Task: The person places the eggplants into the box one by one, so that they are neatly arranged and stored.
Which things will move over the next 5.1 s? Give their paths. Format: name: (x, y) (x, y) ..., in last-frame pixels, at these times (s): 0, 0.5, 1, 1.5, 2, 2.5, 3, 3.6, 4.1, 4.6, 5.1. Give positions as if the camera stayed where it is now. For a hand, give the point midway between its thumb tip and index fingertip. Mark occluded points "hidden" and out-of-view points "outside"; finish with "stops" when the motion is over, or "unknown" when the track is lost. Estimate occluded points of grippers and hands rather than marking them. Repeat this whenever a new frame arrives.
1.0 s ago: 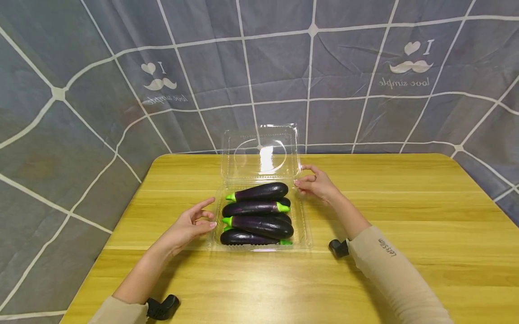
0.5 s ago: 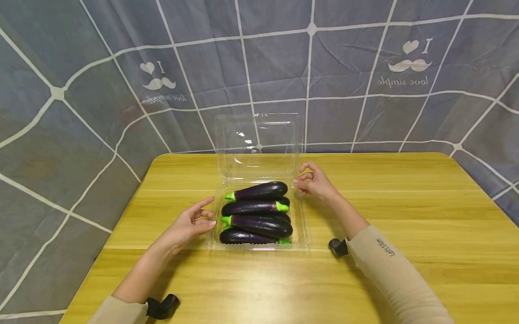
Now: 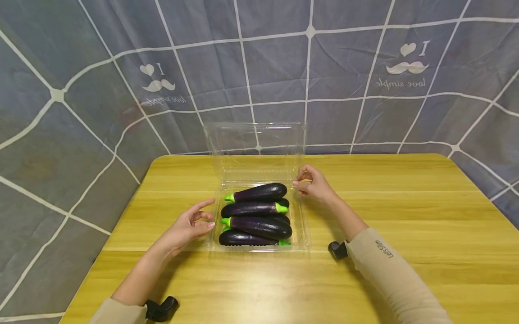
clear plastic clamshell box: (258, 189) (257, 203) (258, 189) (258, 191) (258, 187) (258, 186) (257, 186) (257, 195) (256, 206) (256, 212) (255, 213)
left hand: (211, 213) (211, 215) (211, 215) (211, 215) (211, 215) (211, 214) (211, 214) (210, 214) (209, 213) (205, 207) (203, 205)
right hand: (294, 181) (293, 184) (292, 183) (292, 179) (293, 175) (293, 175) (296, 179) (297, 186) (295, 188) (298, 195) (298, 196)

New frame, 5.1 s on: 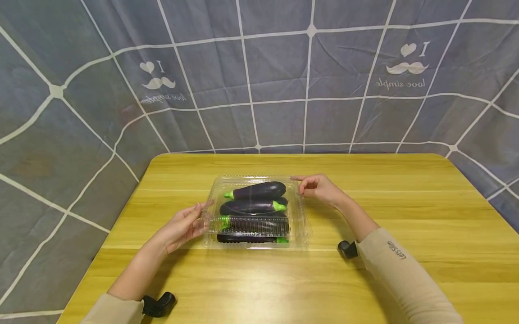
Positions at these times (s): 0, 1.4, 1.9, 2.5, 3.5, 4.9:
left hand: (204, 204) (204, 206) (207, 206) (205, 210) (205, 221) unknown
right hand: (298, 194) (302, 193) (300, 211) (299, 217) (298, 219) unknown

